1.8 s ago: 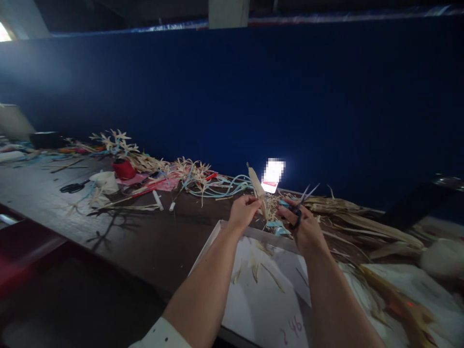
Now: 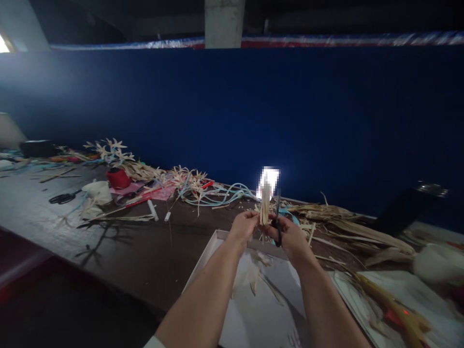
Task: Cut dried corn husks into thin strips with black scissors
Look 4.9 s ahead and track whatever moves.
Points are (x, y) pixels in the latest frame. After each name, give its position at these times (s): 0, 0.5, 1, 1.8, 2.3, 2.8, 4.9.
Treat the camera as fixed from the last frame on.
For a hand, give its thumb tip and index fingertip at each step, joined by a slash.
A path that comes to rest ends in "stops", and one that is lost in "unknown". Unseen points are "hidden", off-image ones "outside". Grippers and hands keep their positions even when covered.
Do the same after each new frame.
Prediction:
black scissors: (277, 220) (276, 221) (275, 222) (288, 215) (296, 214) (300, 215) (302, 217)
dried corn husk: (265, 205) (263, 205) (241, 195) (270, 201) (286, 209) (287, 208) (284, 213)
left hand: (265, 215)/(264, 218) (263, 216)/(262, 218) (247, 208)/(246, 212) (264, 215)/(264, 212) (270, 219)/(268, 220) (270, 215)/(265, 229) (278, 227)/(275, 233)
right hand: (263, 227)/(265, 215) (263, 226)/(264, 214) (260, 231)/(263, 213) (273, 219)/(276, 210) (279, 218)/(282, 212) (283, 218)/(286, 216) (286, 216)/(289, 214)

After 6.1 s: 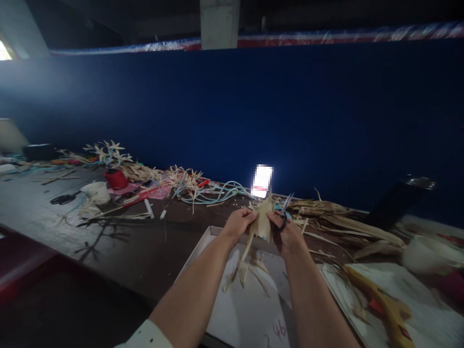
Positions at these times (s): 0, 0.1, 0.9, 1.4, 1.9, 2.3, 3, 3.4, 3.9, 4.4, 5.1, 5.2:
black scissors: (283, 212) (283, 212) (277, 214) (278, 213) (279, 212) (274, 213) (293, 213) (293, 214) (291, 214) (294, 215) stops
dried corn husk: (262, 220) (262, 221) (256, 233) (255, 233) (256, 230) (253, 223) (270, 208) (271, 209) stops
left hand: (259, 213)/(257, 218) (259, 212)/(256, 217) (260, 214)/(257, 218) (259, 213)/(255, 218) (259, 207)/(260, 213) (253, 205)/(253, 209) (259, 212)/(260, 222) (260, 211)/(258, 220) (255, 210)/(254, 218) (265, 216)/(258, 219) stops
right hand: (270, 213)/(268, 209) (271, 211)/(269, 208) (262, 218)/(262, 211) unknown

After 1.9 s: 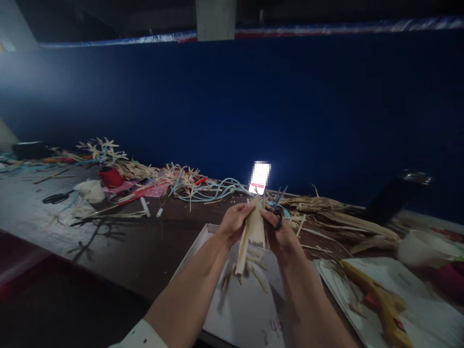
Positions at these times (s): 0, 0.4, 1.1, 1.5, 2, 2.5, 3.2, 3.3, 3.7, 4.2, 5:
black scissors: (277, 209) (271, 210) (291, 210) (291, 210) (289, 210) (292, 211) (294, 214) (294, 214) (294, 213) stops
dried corn husk: (253, 227) (250, 220) (268, 205) (268, 206) (267, 206) (268, 208) (269, 209) (269, 208) (269, 209) (270, 209) (260, 196)
left hand: (256, 204)/(258, 210) (250, 202)/(251, 206) (257, 209)/(257, 219) (258, 208)/(256, 217) (253, 207)/(252, 214) (263, 212)/(255, 216) (260, 213)/(255, 216) (260, 214)/(255, 216) (262, 217)/(255, 222) (263, 221)/(258, 222) (248, 206)/(247, 207)
right hand: (262, 211)/(260, 205) (258, 216)/(257, 207) (274, 208)/(278, 203) (274, 207)/(277, 204) (272, 208)/(276, 206) (275, 207)/(278, 206) (279, 206)/(281, 206) (278, 207)/(281, 206) (278, 207)/(281, 205) (278, 207)/(282, 204) (278, 205)/(277, 205)

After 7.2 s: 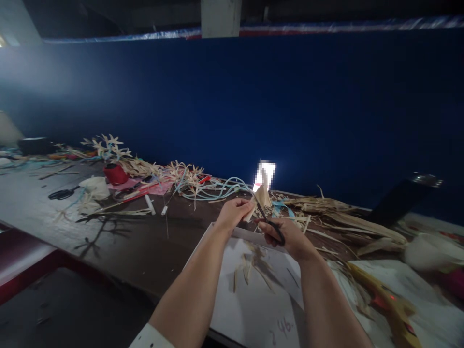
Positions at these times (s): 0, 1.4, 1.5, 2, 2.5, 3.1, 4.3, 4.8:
black scissors: (267, 220) (257, 221) (256, 221) (257, 219) (267, 213) (257, 223) (260, 221) (260, 219)
dried corn husk: (262, 194) (229, 181) (227, 184) (227, 186) (227, 185) (240, 182) (243, 184) (244, 185)
left hand: (255, 203)/(253, 207) (244, 196)/(240, 198) (244, 196)/(240, 198) (248, 198)/(244, 201) (245, 198)/(243, 199) (246, 198)/(246, 198) (250, 201)/(249, 202) (252, 202)/(251, 203)
right hand: (260, 224)/(255, 227) (251, 223)/(246, 228) (249, 223)/(244, 226) (249, 223)/(245, 224) (258, 215)/(254, 219) (249, 226)/(245, 226) (253, 226)/(249, 228) (252, 224)/(252, 232)

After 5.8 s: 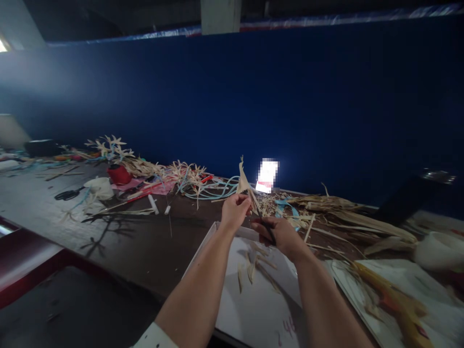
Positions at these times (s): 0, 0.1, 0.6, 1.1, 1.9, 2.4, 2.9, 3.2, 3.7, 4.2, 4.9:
black scissors: (262, 220) (263, 220) (263, 219) (261, 221) (257, 221) (258, 218) (257, 221) (257, 222) (256, 222) (257, 221) (280, 209)
dried corn husk: (244, 184) (246, 183) (247, 185) (245, 185) (242, 188) (244, 187) (245, 191) (240, 190) (237, 191) (238, 191) (253, 195)
left hand: (252, 198)/(251, 200) (253, 200)/(252, 201) (255, 200)/(254, 203) (251, 195)/(249, 198) (248, 198)/(247, 203) (251, 197)/(248, 200) (244, 191)/(243, 192) (249, 196)/(247, 196) (246, 196)/(243, 195) (249, 196)/(245, 196) (259, 206)/(257, 206)
right hand: (253, 226)/(251, 225) (253, 226)/(251, 224) (254, 225)/(251, 223) (251, 226)/(249, 225) (247, 223)/(245, 223) (249, 222)/(247, 222) (249, 225)/(247, 226) (248, 225)/(247, 228) (247, 226)/(245, 227) (248, 226)/(246, 227) (265, 213)/(268, 202)

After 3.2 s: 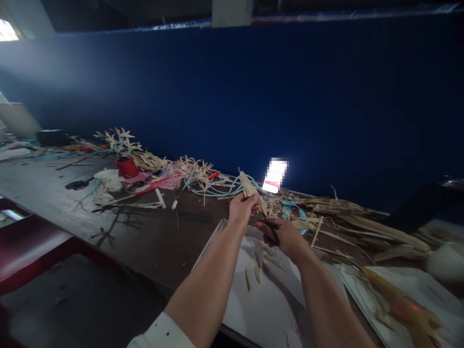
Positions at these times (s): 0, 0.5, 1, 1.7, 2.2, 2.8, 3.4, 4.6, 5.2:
black scissors: (267, 221) (265, 222) (267, 221) (291, 210) (292, 209) (291, 209) (293, 209) (277, 225) (281, 224)
dried corn husk: (249, 189) (246, 190) (248, 190) (263, 194) (269, 202) (267, 203) (274, 201) (269, 191) (265, 201)
left hand: (259, 195)/(256, 195) (256, 195)/(252, 194) (258, 195)/(254, 195) (268, 206)/(267, 206) (274, 210)/(270, 212) (269, 208)/(268, 210) (270, 208)/(267, 206) (262, 198)/(261, 201) (267, 203)/(264, 205)
right hand: (257, 224)/(255, 227) (256, 226)/(254, 226) (257, 225)/(255, 226) (276, 214)/(278, 202) (276, 213)/(279, 206) (275, 214)/(278, 206) (278, 212)/(280, 205) (271, 232)/(266, 230) (273, 231)/(269, 231)

